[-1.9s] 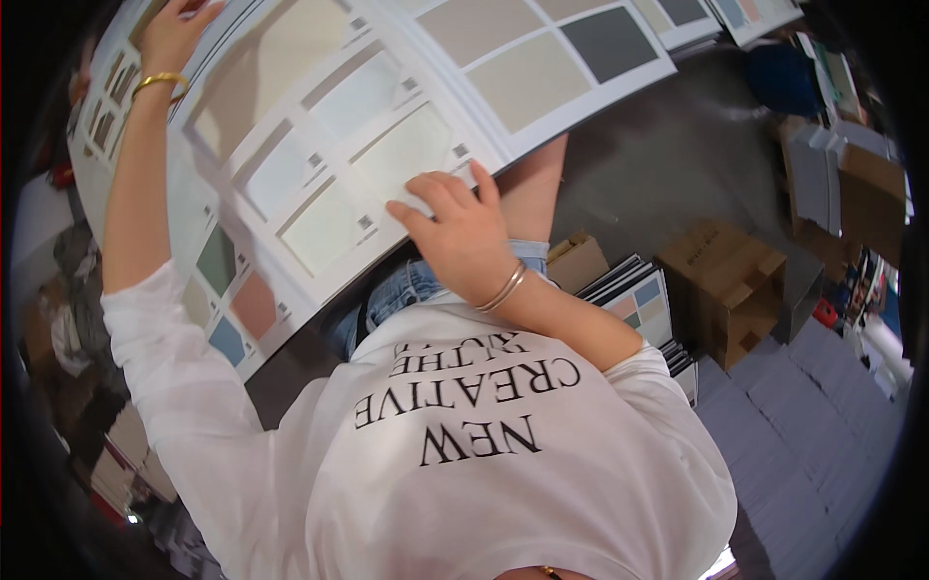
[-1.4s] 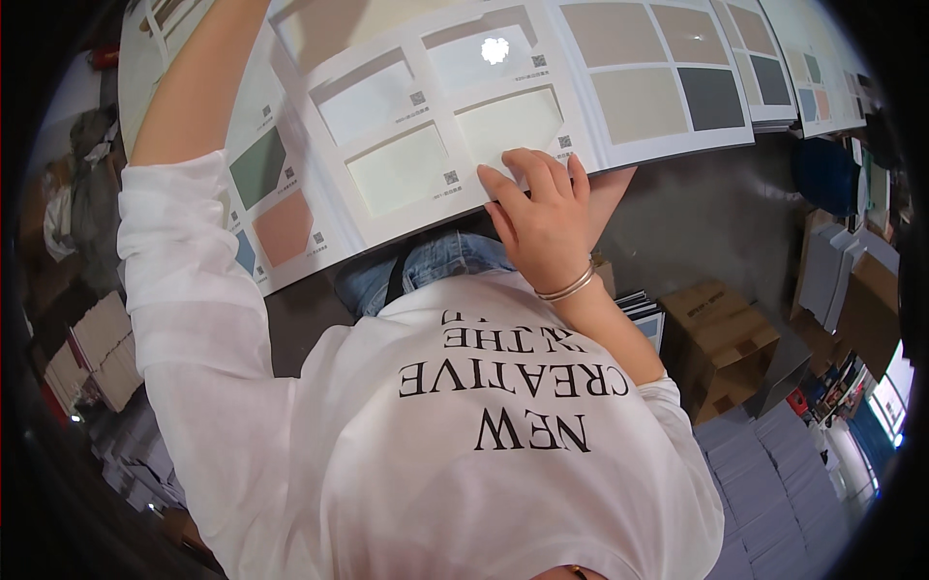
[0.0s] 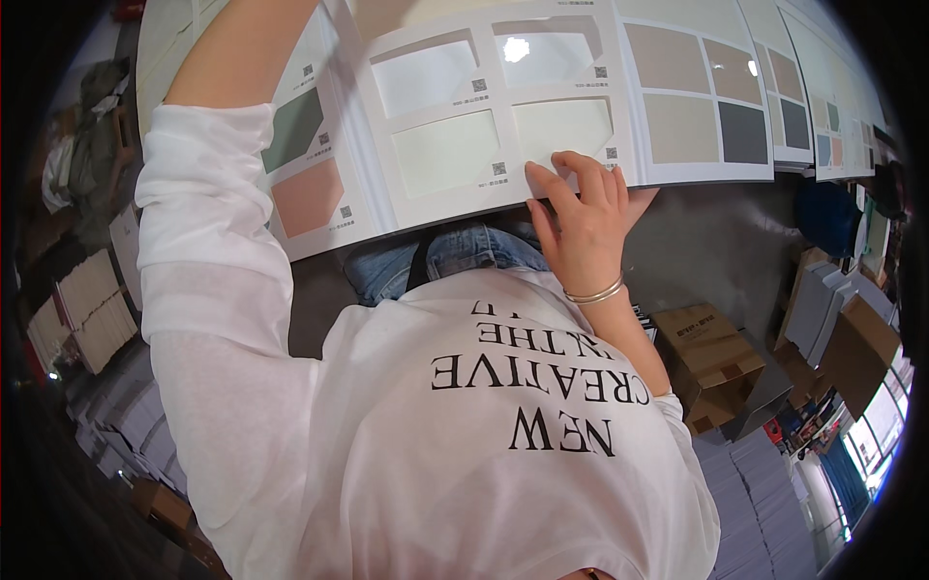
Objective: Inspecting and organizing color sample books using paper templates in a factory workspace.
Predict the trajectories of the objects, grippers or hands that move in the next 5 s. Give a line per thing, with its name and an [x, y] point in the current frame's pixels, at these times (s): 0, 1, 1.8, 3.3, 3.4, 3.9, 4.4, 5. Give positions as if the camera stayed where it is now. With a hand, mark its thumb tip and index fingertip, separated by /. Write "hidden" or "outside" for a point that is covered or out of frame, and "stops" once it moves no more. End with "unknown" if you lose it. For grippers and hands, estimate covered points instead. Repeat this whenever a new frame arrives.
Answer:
right hand: [541, 204]/[534, 168] [541, 204]/[532, 176] [459, 192]/[461, 183] [459, 197]/[456, 191] [464, 212]/[459, 204] [572, 236]/[604, 192] [605, 212]/[633, 180] [609, 212]/[630, 181]

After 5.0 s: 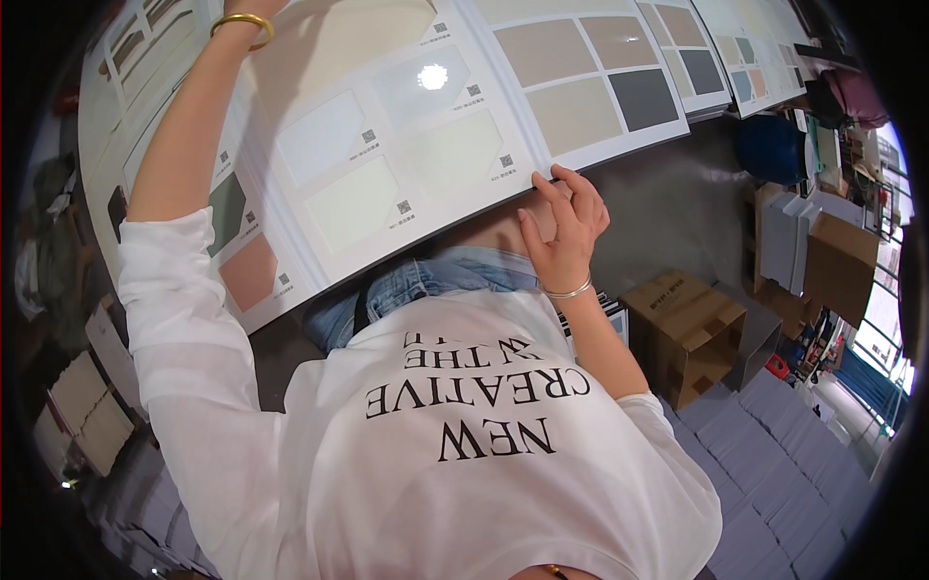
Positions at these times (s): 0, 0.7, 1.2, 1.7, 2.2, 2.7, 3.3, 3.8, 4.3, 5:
left hand: outside outside [241, 4]/outside [251, 98]/[246, 61] [264, 71]/[254, 39] [254, 82]/[246, 48] [248, 80]/[239, 47] [249, 74]/[241, 44] unknown
right hand: [524, 215]/[535, 180] [435, 259]/[425, 202] [435, 250]/[424, 192] [341, 183]/[344, 100] [291, 161]/[290, 85] [302, 50]/outside [402, 11]/outside [373, 206]/[356, 130] [393, 218]/[353, 164] [311, 191]/[279, 147]

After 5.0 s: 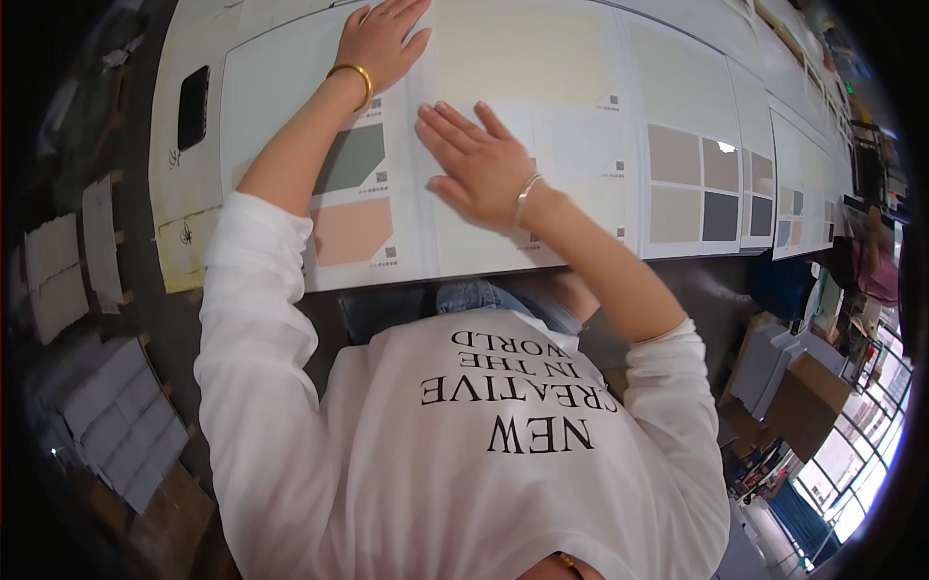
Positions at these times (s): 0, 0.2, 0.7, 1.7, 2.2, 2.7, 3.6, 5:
left hand: [418, 32]/outside [428, 32]/[426, 1] [433, 31]/outside [422, 286]/[438, 239] [423, 288]/[437, 245] [427, 283]/[443, 242] [431, 287]/[450, 254] [261, 250]/[241, 237]
right hand: [439, 180]/[427, 124] [465, 239]/[447, 178] [480, 310]/[452, 269] [518, 218]/[541, 161] [604, 44]/[618, 21] [582, 50]/[594, 16] [415, 207]/[413, 141] [651, 249]/[631, 250]

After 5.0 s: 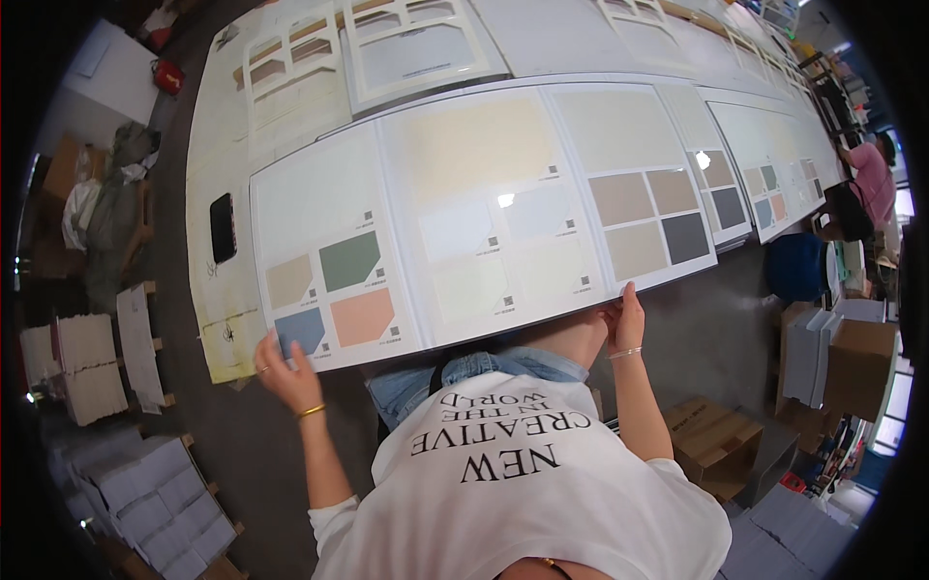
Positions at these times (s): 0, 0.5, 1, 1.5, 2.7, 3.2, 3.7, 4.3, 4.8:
tri-fold color sample book: [486, 210] [494, 232] [506, 231] [681, 168] [755, 152] stops
white paper template with cut-out windows: [486, 206] [497, 228] [514, 231] [690, 170] hidden hidden hidden hidden hidden
white paper template with cut-out windows: [295, 80] [295, 80] [295, 80] [295, 80] [295, 80] [295, 80] [295, 80] [295, 80] [250, 101]
left hand: [291, 342]/[273, 331] [263, 366]/[268, 371] [244, 323]/[259, 306] [468, 168]/[482, 163] [388, 236]/[396, 219] [299, 199]/[296, 193] [272, 130]/[272, 132] [227, 131]/[225, 141] [234, 123]/[247, 126]
right hand: [627, 282]/[610, 289] [637, 300]/[631, 297] [653, 291]/[657, 276] [793, 238]/[801, 232] [706, 236]/[714, 220] [600, 203]/[608, 210] [508, 263]/[516, 225] [507, 274]/[512, 243] [511, 276]/[516, 244]

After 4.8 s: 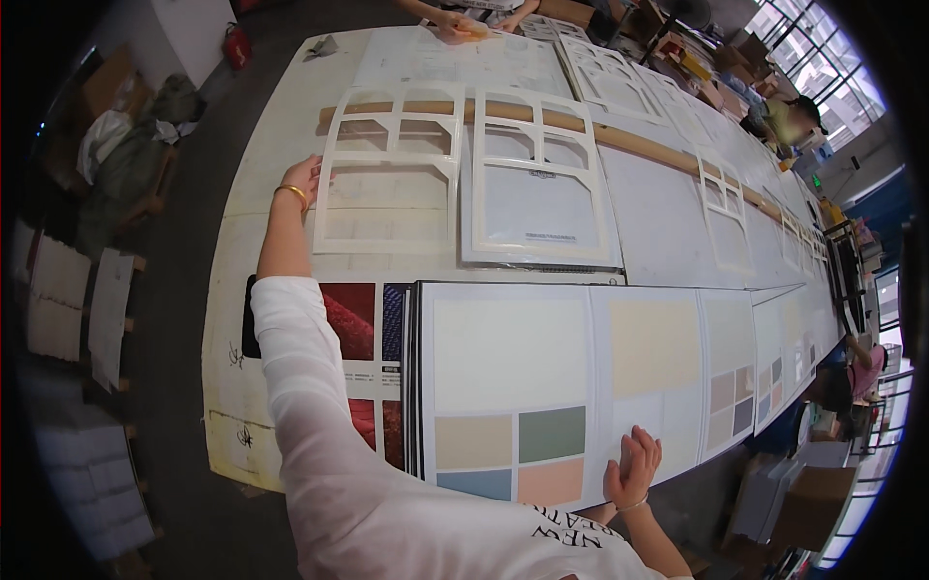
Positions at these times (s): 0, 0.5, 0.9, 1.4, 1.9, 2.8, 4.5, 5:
white paper template with cut-out windows: [392, 162] [387, 168] [358, 205] [791, 404] [779, 401] [740, 437] [623, 389] [627, 332]
left hand: [312, 153]/[323, 162] [296, 131]/[317, 130] [281, 33]/[308, 34] [638, 89]/[713, 127] [724, 332]/[792, 323] [677, 403]/[724, 332] unknown
right hand: [612, 464]/[626, 439] [607, 458]/[622, 434] [603, 450]/[618, 426] [651, 479]/[665, 487] [707, 338]/[738, 333] [709, 375]/[731, 375] [652, 485]/[663, 494] [580, 435]/[591, 418]

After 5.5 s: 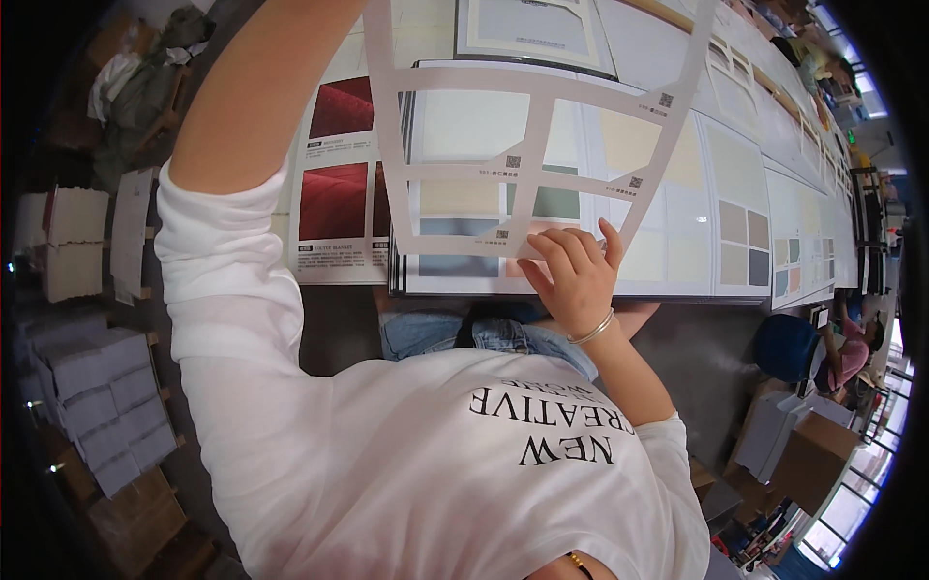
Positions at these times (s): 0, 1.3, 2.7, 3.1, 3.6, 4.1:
white paper template with cut-out windows: [540, 90] [507, 154] stops
left hand: outside [509, 20]/[502, 9] [504, 27]/[498, 14] stops
right hand: [530, 259]/[535, 239] [529, 297]/[528, 271] stops

